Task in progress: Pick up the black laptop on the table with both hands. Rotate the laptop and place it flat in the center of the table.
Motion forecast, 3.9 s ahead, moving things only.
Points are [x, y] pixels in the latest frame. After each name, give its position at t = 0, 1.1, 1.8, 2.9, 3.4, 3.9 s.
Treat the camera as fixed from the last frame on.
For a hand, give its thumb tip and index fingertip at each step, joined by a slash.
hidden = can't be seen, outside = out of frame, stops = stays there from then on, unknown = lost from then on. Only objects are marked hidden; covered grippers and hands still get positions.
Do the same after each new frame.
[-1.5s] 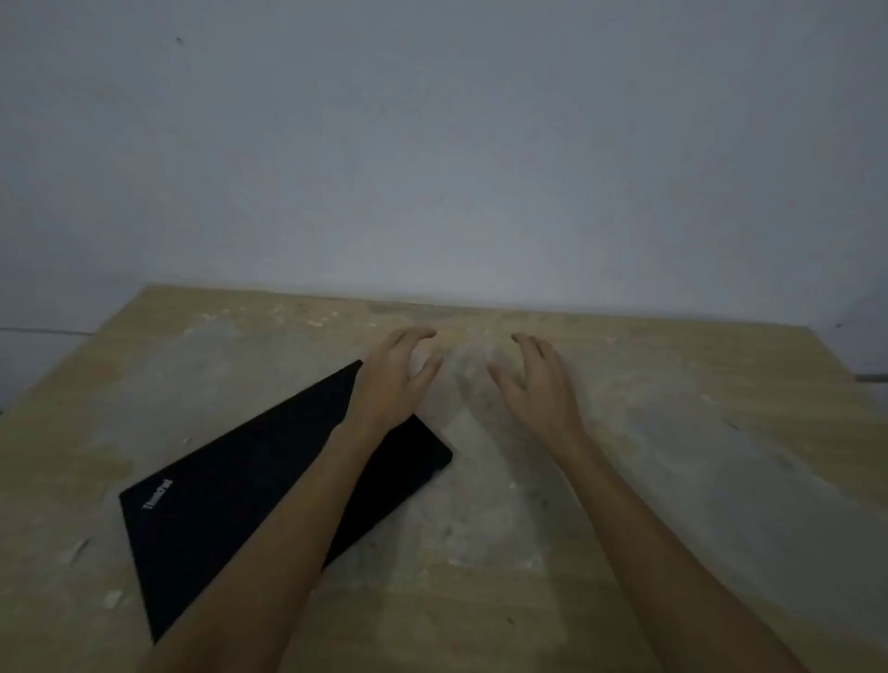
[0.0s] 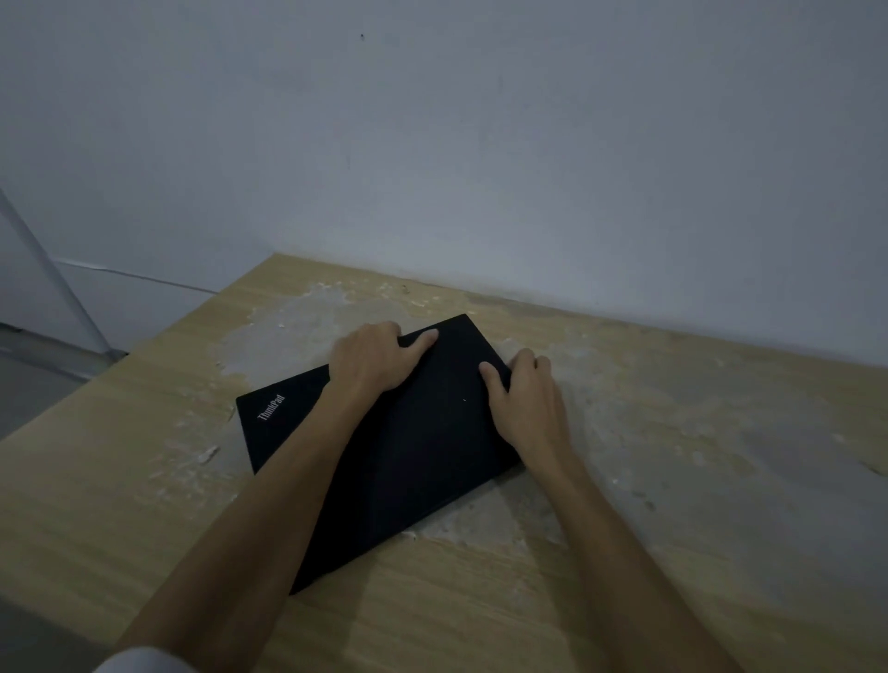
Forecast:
black ThinkPad laptop: [388, 437] [533, 358] [559, 405] [625, 356] [621, 364] [607, 375]
left hand: [435, 330]/[390, 359] [469, 214]/[478, 242] [540, 220]/[472, 271] [513, 314]/[515, 324] [528, 327]/[529, 339] [516, 336]/[509, 344]
right hand: [486, 360]/[510, 372] [609, 257]/[603, 270] [604, 279]/[602, 303] [711, 347]/[722, 358] [701, 364]/[707, 376] [692, 378]/[698, 385]

